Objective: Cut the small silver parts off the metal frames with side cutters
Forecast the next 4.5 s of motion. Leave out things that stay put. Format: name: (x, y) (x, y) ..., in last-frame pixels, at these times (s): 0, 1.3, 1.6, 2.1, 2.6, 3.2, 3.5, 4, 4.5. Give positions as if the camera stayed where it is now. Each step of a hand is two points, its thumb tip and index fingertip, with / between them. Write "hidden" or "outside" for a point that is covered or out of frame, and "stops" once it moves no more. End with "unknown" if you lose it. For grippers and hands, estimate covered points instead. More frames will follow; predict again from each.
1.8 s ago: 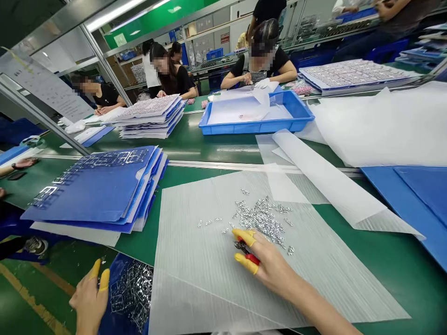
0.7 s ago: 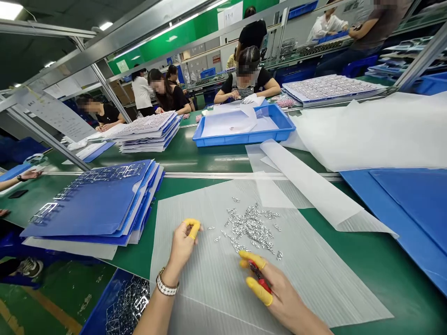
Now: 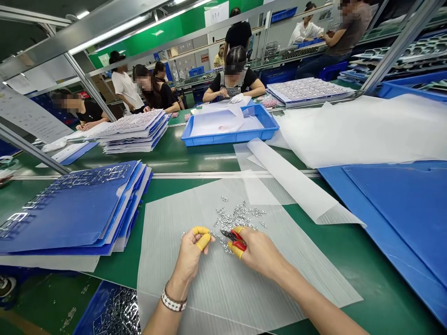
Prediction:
red-handled side cutters: (234, 238) (227, 243) (231, 238) (211, 245) (203, 236) (223, 218) (226, 220) (232, 225) (225, 229)
small silver part: (212, 237) (212, 239) (211, 241) (202, 249) (193, 256) stops
small silver part: hidden hidden hidden (182, 234) (179, 234) (176, 233) (174, 232) (187, 230) (192, 226)
left hand: (211, 233)/(210, 233) (209, 239)/(209, 237) (210, 238)/(209, 236) (190, 252)/(194, 251) (181, 236)/(182, 235) (177, 236)/(182, 237) (174, 231)/(175, 228) (188, 231)/(186, 227) (192, 228)/(192, 223)
right hand: (233, 242)/(235, 243) (233, 244)/(230, 241) (236, 241)/(236, 240) (217, 245)/(210, 239) (209, 236)/(204, 235) (215, 228)/(214, 218) (217, 229)/(216, 219) (223, 230)/(220, 221) (218, 234)/(214, 225)

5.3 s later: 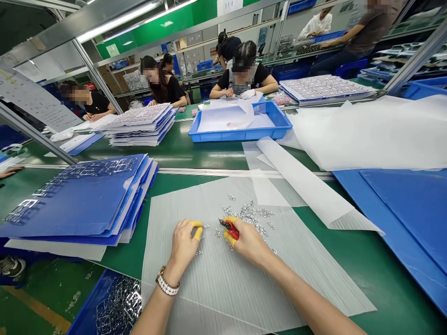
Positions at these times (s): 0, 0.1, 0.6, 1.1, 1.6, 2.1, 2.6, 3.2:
red-handled side cutters: (230, 228) (232, 227) (232, 229) (239, 221) (235, 228) (237, 225) (237, 225) (263, 270)
small silver part: (207, 226) (207, 226) (208, 224) (221, 228) (220, 227) (223, 227) (222, 228) (202, 238)
left hand: (202, 228)/(205, 225) (204, 226)/(206, 223) (203, 226)/(209, 226) (218, 231)/(218, 228) (219, 229)/(219, 227) (224, 230)/(224, 228) (221, 230)/(221, 228) (170, 247)/(167, 236)
right hand: (228, 234)/(223, 227) (230, 233)/(225, 227) (229, 234)/(224, 225) (224, 223)/(226, 218) (221, 229)/(223, 221) (224, 223)/(226, 225) (225, 228)/(225, 223) (259, 270)/(254, 265)

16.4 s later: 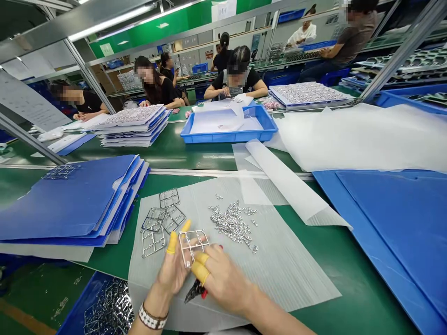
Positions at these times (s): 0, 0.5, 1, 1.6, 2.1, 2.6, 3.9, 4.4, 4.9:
red-handled side cutters: (198, 288) (246, 267) (236, 253) (217, 234) (214, 231) (214, 231) (215, 233) (206, 238) (207, 238)
metal frame with silver parts: (195, 248) (196, 239) (200, 242) (199, 239) stops
left hand: (175, 231)/(190, 221) (180, 219)/(201, 216) (182, 220)/(206, 220) (181, 221)/(203, 217) stops
right hand: (202, 269)/(195, 271) (238, 270)/(232, 251) (232, 256)/(231, 250) (214, 236)/(216, 222) (212, 235)/(216, 226) (211, 234)/(216, 225) (213, 236)/(217, 226) (206, 242)/(209, 229) (206, 242)/(212, 234)

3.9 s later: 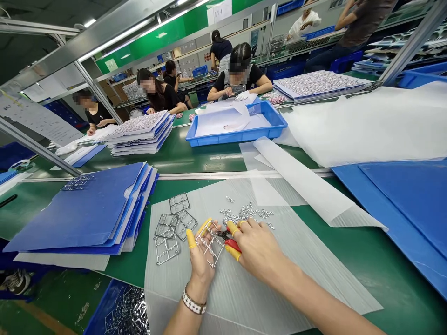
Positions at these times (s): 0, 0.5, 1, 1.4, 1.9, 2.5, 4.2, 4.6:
red-handled side cutters: (229, 239) (220, 245) (221, 246) (232, 246) (226, 253) (223, 254) (240, 225) (240, 224)
metal frame with silver parts: (211, 243) (211, 243) (211, 243) (210, 239) (212, 239) (209, 239) (212, 235) (227, 235)
left hand: (192, 227)/(213, 221) (193, 229)/(214, 222) (193, 230)/(213, 221) (190, 225)/(211, 218) (189, 225)/(211, 217) (189, 230)/(207, 218) (205, 249)/(209, 222) (230, 270)/(213, 224)
right hand: (227, 243)/(230, 232) (220, 250)/(222, 236) (220, 250)/(225, 241) (230, 252)/(233, 239) (226, 258)/(231, 247) (228, 256)/(230, 251) (233, 229)/(232, 231) (228, 231)/(231, 227)

